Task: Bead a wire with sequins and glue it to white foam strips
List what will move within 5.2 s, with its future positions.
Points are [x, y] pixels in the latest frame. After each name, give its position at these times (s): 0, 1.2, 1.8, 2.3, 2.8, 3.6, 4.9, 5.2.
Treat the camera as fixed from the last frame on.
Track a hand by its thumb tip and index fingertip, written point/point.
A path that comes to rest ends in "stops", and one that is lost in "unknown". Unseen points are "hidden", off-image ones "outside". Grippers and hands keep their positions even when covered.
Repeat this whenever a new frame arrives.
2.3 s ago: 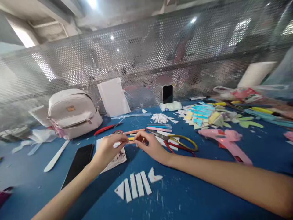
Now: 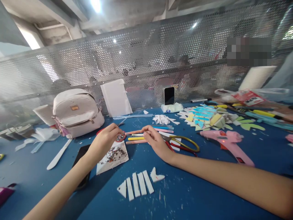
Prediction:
thin beaded wire: [134, 134] [136, 149] [141, 157] stops
left hand: [118, 132]/[123, 135] [133, 143]/[136, 136] [132, 143]/[136, 137] [126, 138]/[129, 131] [121, 138]/[126, 131] [107, 148]/[109, 151] stops
right hand: [144, 132]/[142, 134] [137, 143]/[137, 143] [137, 144]/[135, 142] [138, 142]/[138, 143] [137, 143]/[138, 144] stops

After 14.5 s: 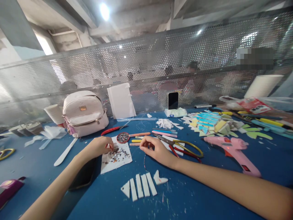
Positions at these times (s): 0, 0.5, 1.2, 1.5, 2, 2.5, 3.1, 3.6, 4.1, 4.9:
left hand: [111, 149]/[113, 151] [111, 149]/[112, 151] [121, 146]/[123, 149] [130, 151]/[132, 154] [130, 151]/[134, 155] [133, 153]/[134, 155] [130, 152]/[132, 153] [129, 151]/[129, 150] [129, 150]/[128, 149] [128, 148]/[127, 147]

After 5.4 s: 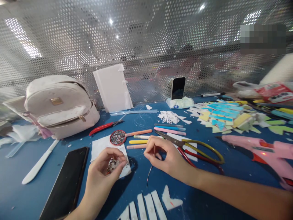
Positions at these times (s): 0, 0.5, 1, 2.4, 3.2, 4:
left hand: [123, 159]/[122, 157] [123, 159]/[122, 157] [123, 159]/[123, 158] [124, 162]/[125, 160] [124, 161]/[127, 163] [123, 159]/[124, 161]

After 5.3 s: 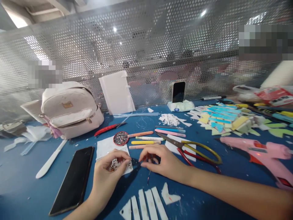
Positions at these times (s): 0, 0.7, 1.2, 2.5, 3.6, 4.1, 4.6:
left hand: [127, 160]/[128, 162] [138, 163]/[141, 166] [139, 164]/[141, 166] [139, 165]/[142, 169] [127, 160]/[131, 160] [135, 159]/[135, 163] [134, 165]/[134, 161]

